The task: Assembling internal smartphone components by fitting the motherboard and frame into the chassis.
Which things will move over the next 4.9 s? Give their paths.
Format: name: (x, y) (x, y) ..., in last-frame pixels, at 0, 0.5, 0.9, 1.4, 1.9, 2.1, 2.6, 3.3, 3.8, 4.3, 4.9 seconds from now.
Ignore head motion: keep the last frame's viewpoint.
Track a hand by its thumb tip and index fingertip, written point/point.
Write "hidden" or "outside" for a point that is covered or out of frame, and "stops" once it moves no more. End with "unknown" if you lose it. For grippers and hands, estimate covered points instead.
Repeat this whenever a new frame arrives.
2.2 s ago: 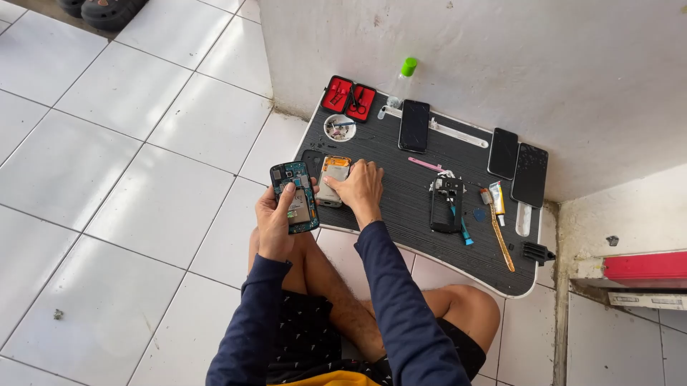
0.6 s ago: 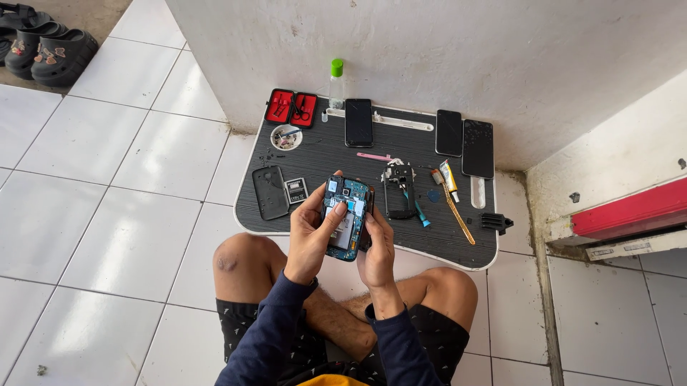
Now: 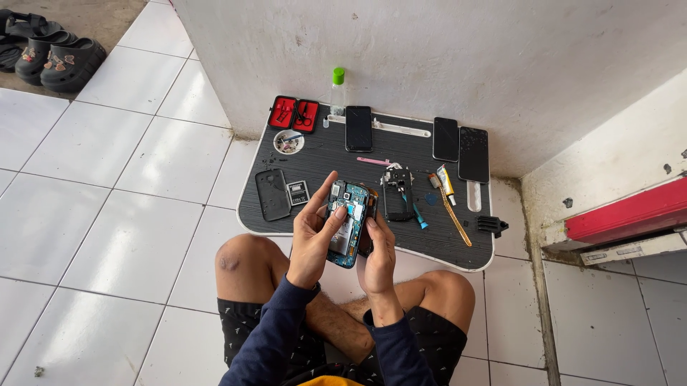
left hand: (343, 208)/(330, 172) (344, 211)/(331, 173) (344, 210)/(333, 175) (345, 218)/(340, 182) (354, 226)/(339, 181) (357, 226)/(336, 179) (346, 216)/(332, 180) (367, 225)/(329, 178) (359, 226)/(332, 177) (343, 215)/(346, 183) (337, 212)/(350, 185)
right hand: (371, 220)/(363, 194) (368, 220)/(358, 195) (368, 223)/(362, 196) (361, 222)/(356, 189) (359, 224)/(355, 188) (361, 221)/(345, 193) (375, 214)/(384, 190) (378, 220)/(381, 204) (366, 224)/(365, 198) (357, 221)/(368, 191) (356, 222)/(368, 194)

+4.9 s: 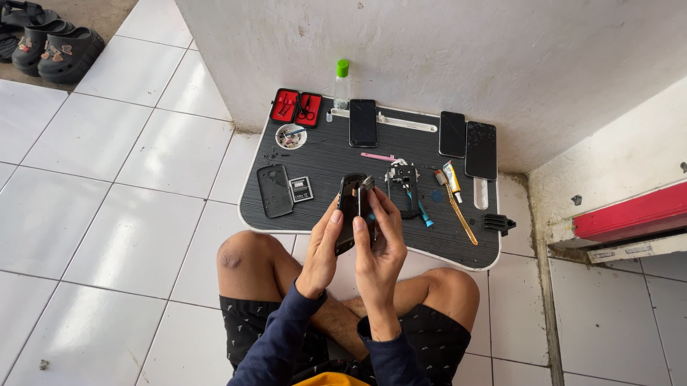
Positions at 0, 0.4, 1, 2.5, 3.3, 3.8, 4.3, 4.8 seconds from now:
phone chassis with blue motherboard: (347, 211) (344, 210) (342, 210) (364, 208) (363, 215) (365, 223) (373, 237) (373, 242)
left hand: (339, 211)/(353, 182) (336, 214)/(350, 185) (335, 215)/(357, 187) (373, 230)/(364, 189) (359, 202)/(368, 201) (364, 205)/(373, 209) (371, 219)/(379, 220) (370, 223)/(378, 230)
right hand: (358, 221)/(371, 192) (347, 219)/(362, 193) (345, 221)/(358, 196) (380, 212)/(375, 205) (378, 207)/(374, 201) (394, 209)/(392, 204) (400, 220)/(398, 217) (400, 222)/(397, 223)

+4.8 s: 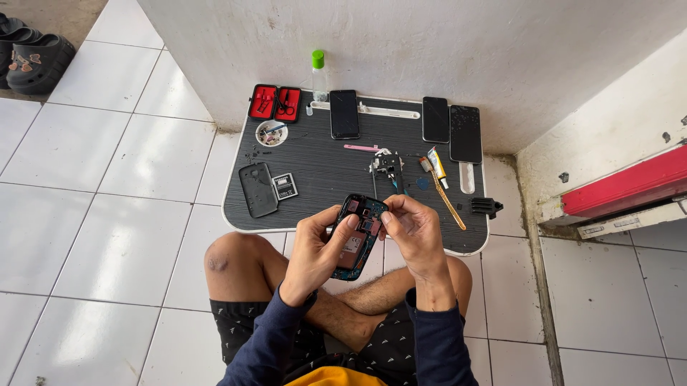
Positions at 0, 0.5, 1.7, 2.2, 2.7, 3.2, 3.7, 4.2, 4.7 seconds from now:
phone chassis with blue motherboard: (355, 236) (355, 239) (353, 194) (352, 193) (353, 195) (354, 195) (356, 195) (355, 193) (359, 189)
left hand: (351, 217)/(359, 224) (356, 217)/(367, 224) (360, 176)/(357, 193) (361, 176)/(358, 191) (373, 182)/(368, 183) (370, 180)/(367, 181) (370, 182)/(367, 184) (366, 178)/(367, 182) (364, 181)/(366, 179)
right hand: (382, 214)/(380, 215) (385, 220)/(383, 222) (374, 185)/(374, 187) (373, 184)/(374, 186) (373, 181)/(373, 183) (372, 182)/(373, 180) (372, 183)/(373, 184) (372, 178)/(376, 176) (375, 176)/(375, 177)

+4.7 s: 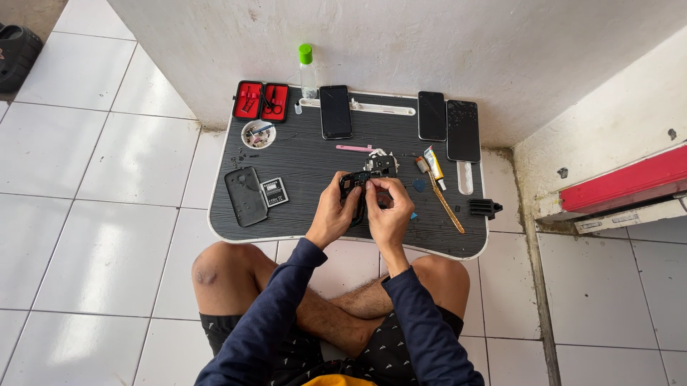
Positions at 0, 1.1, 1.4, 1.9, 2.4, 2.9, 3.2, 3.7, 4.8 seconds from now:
phone chassis with blue motherboard: (353, 196) (355, 191) (352, 191) (346, 200) (341, 202) (340, 203) (339, 203) (340, 207) (343, 208)
left hand: (358, 187)/(360, 185) (358, 192)/(361, 183) (353, 191)/(356, 183) (350, 189)/(349, 188) (352, 182)/(349, 187) (351, 181)/(346, 188) (353, 182)/(346, 188) (354, 185)/(348, 190) (362, 191)/(363, 193)
right hand: (370, 182)/(370, 182) (369, 184)/(365, 185) (363, 189)/(359, 183) (360, 199)/(357, 184) (363, 202)/(356, 183) (361, 202)/(356, 184) (361, 197)/(363, 188) (358, 189)/(358, 186) (356, 189)/(359, 189)

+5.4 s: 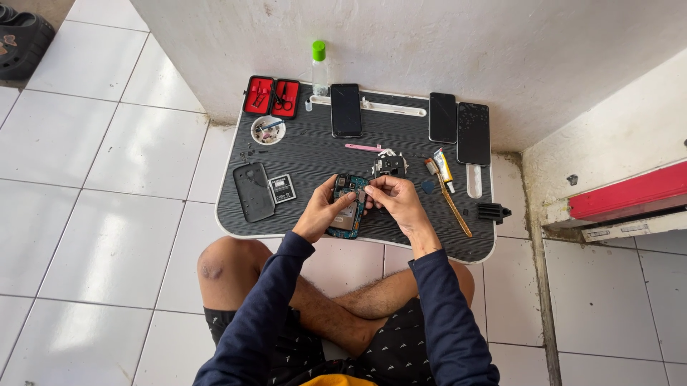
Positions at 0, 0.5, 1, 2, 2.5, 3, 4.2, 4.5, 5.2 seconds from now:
phone chassis with blue motherboard: (347, 207) (349, 205) (351, 203) (353, 209) (354, 213) (359, 203) (363, 196) (362, 195) (356, 207)
left hand: (360, 194)/(362, 183) (357, 192)/(359, 183) (357, 198)/(358, 187) (364, 201)/(367, 193) (368, 203)/(372, 193) (362, 199)/(368, 188) (366, 198)/(372, 178) (366, 200)/(372, 180) (359, 196)/(365, 186)
right hand: (365, 188)/(366, 188) (367, 189)/(365, 185) (368, 191)/(367, 189) (368, 197)/(373, 199) (375, 198)/(379, 201) (374, 195)/(381, 190) (381, 190)/(379, 191) (377, 190)/(375, 188) (374, 202)/(370, 187)

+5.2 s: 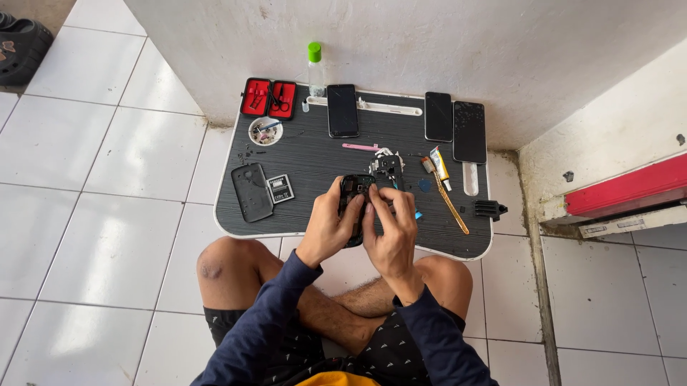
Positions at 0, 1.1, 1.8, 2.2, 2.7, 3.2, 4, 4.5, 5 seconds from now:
phone chassis with blue motherboard: (355, 208) (351, 213) (359, 208) (364, 209) (364, 209) (364, 208) (359, 208) (362, 227) (364, 227)
left hand: (358, 197)/(364, 186) (353, 197)/(359, 194) (362, 210)/(369, 198) (367, 211)/(375, 188) (368, 214)/(374, 192) (367, 215)/(373, 193) (361, 212)/(369, 191) (363, 215)/(373, 206) (365, 222)/(375, 209)
right hand: (373, 202)/(369, 187) (373, 205)/(366, 193) (377, 201)/(379, 201) (387, 202)/(381, 204) (386, 202)/(382, 205) (382, 202)/(377, 205) (369, 218)/(365, 203) (387, 221)/(382, 203) (384, 213)/(388, 209)

